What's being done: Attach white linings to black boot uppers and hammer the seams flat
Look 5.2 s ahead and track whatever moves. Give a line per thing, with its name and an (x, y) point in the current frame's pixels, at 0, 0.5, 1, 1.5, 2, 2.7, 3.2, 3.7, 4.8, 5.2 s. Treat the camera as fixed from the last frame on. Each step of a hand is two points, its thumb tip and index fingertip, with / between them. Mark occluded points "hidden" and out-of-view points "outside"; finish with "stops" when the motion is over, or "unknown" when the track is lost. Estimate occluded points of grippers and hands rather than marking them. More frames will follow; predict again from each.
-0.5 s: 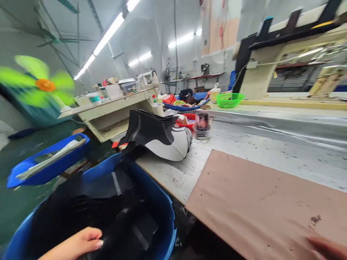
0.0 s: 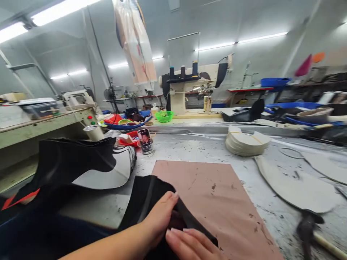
hammer with wooden handle: (320, 238) (320, 238) (318, 227) (284, 220) (284, 222) (282, 214) (270, 210) (269, 212) (260, 212) (262, 210)
black boot upper: (155, 213) (224, 229) (232, 234) (237, 230) (242, 227) (244, 227) (244, 225) (243, 226) (236, 230) (235, 230)
left hand: (179, 192)/(186, 201) (214, 247)/(228, 234) (231, 223)/(236, 221) (234, 210)/(239, 213) (236, 204)/(241, 211) (235, 203)/(239, 214) (237, 206)/(246, 215) (232, 203)/(238, 211) (230, 203)/(234, 212) (228, 203)/(232, 213)

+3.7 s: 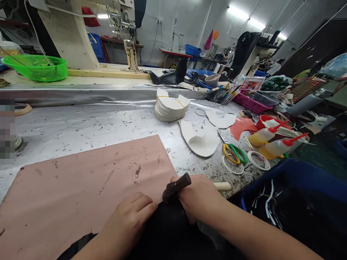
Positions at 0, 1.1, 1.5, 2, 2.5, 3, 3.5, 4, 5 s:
hammer with wooden handle: (185, 187) (179, 194) (180, 193) (171, 194) (166, 205) (146, 210) (135, 220) (124, 224) (107, 241)
black boot upper: (162, 235) (154, 248) (153, 247) (148, 255) outside outside outside outside outside
left hand: (151, 207)/(158, 212) (149, 208)/(154, 215) (146, 212)/(152, 217) (140, 216)/(146, 222) (111, 259)/(137, 244) (78, 252)/outside outside outside outside
right hand: (181, 189)/(178, 190) (176, 193)/(173, 198) (174, 194)/(169, 199) (166, 196)/(164, 202) (161, 202)/(158, 209) (140, 220)/(135, 226) (128, 226)/(120, 235) (112, 231)/(107, 240) (99, 240)/(94, 251)

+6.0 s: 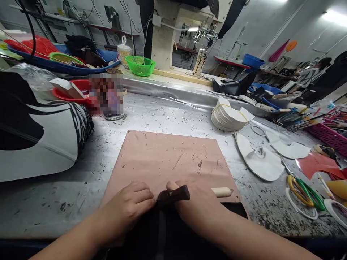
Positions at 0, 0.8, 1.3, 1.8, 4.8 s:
hammer with wooden handle: (182, 194) (165, 193) (159, 192) (191, 190) hidden
black boot upper: (171, 235) (171, 239) (173, 240) (179, 230) (171, 110)
left hand: (145, 205)/(158, 210) (137, 230)/(150, 227) (136, 234)/(148, 228) (129, 246)/(148, 225) outside/(210, 219)
right hand: (181, 191)/(174, 196) (167, 195)/(162, 199) (159, 193)/(155, 198) (180, 187)/(175, 194) (320, 248)/(288, 232)

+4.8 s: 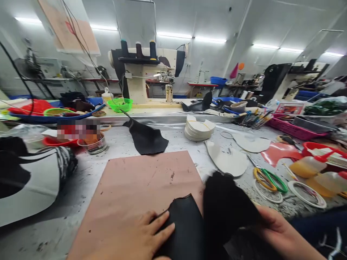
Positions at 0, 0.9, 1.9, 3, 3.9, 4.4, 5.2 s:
hammer with wooden handle: hidden (233, 185) (212, 193) (205, 198) (195, 198) (187, 205) (166, 209)
black boot upper: (201, 224) (190, 222) (193, 219) (189, 224) (185, 229) (163, 234) (146, 247)
left hand: (169, 258)/(172, 223) (185, 199)/(189, 206) (184, 202)/(189, 210) (179, 203)/(185, 210) (175, 221)/(183, 221) (139, 219)/(143, 214) (130, 230)/(135, 236)
right hand: (242, 222)/(230, 218) (223, 190)/(211, 181) (204, 193)/(202, 194) (201, 197)/(196, 199) (192, 198)/(188, 201) (184, 209)/(181, 211) (160, 211)/(157, 215)

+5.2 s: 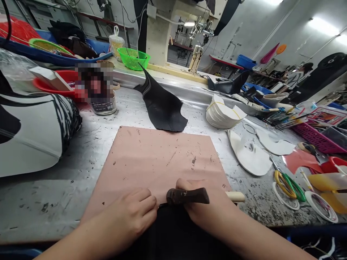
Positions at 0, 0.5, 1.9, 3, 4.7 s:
hammer with wooden handle: (194, 196) (188, 194) (177, 203) (159, 206) (152, 208)
black boot upper: (171, 233) (164, 236) (161, 243) (153, 254) (161, 253)
left hand: (150, 210)/(155, 217) (147, 202)/(154, 209) (140, 214)/(147, 219) (126, 237)/(141, 229) (134, 259)/(147, 246)
right hand: (185, 195)/(184, 200) (182, 199)/(178, 202) (172, 203)/(169, 210) (156, 206)/(154, 211) (147, 208)/(143, 215)

